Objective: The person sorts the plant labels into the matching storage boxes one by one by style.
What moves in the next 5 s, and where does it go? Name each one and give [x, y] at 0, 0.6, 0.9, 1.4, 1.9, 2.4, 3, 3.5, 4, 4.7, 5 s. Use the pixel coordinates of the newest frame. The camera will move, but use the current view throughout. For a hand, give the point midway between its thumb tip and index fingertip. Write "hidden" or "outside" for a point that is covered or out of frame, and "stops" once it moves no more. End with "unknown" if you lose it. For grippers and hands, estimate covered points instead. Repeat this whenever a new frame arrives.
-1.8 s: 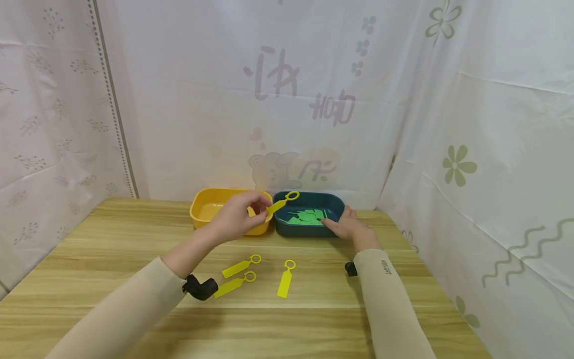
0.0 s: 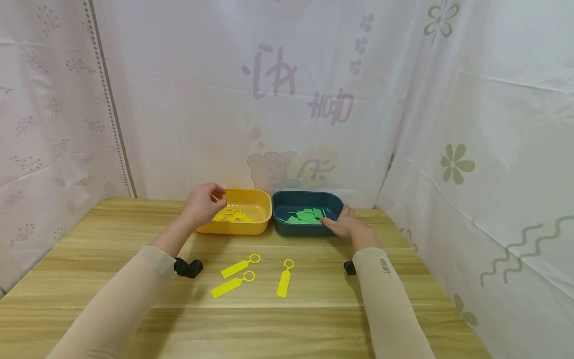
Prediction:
yellow plant label with ring: [285, 279] [285, 279] [285, 279] [285, 279] [285, 281] [288, 275] [291, 283] [290, 282] [291, 273] [296, 254] [297, 240]
left hand: [237, 198] [267, 210] [285, 221] [300, 244] [296, 274] [289, 283] [285, 284] [284, 281] [287, 275] [295, 259] [295, 248]

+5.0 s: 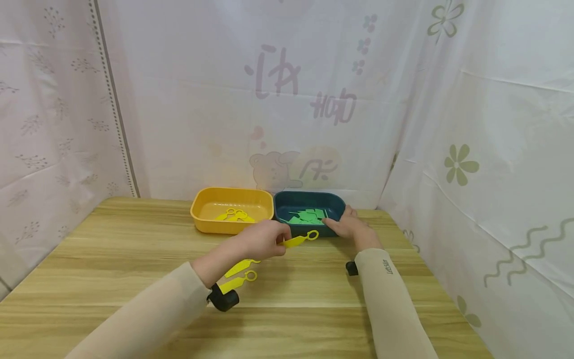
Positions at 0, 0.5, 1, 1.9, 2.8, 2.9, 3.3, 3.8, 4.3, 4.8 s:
yellow plant label with ring: [299, 240] [294, 214] [275, 187] [252, 216] stops
left hand: [297, 248] [294, 227] [277, 201] [255, 198] [262, 213] [264, 217] [267, 238] [253, 259] [250, 268] [251, 266]

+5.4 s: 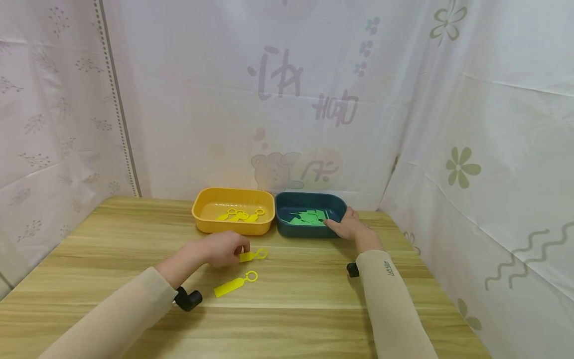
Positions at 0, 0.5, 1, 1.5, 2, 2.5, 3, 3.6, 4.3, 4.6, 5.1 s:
yellow plant label with ring: [249, 256] [257, 245] [258, 227] [249, 200] [235, 184] [219, 184] [217, 214] stops
left hand: [252, 258] [260, 248] [261, 231] [252, 207] [239, 191] [224, 188] [217, 191] [220, 194] [238, 205] [250, 227] [247, 268]

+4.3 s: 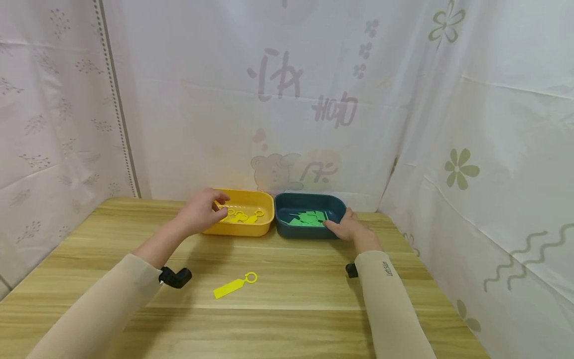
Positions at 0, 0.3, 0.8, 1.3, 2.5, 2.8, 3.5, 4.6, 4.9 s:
yellow plant label with ring: [234, 285] [234, 285] [234, 285] [236, 284] [239, 283] [245, 274] [260, 226] [230, 177] [220, 177]
left hand: [238, 206] [250, 228] [247, 269] [240, 286] [244, 282] [249, 274] [263, 233] [237, 184] [228, 183]

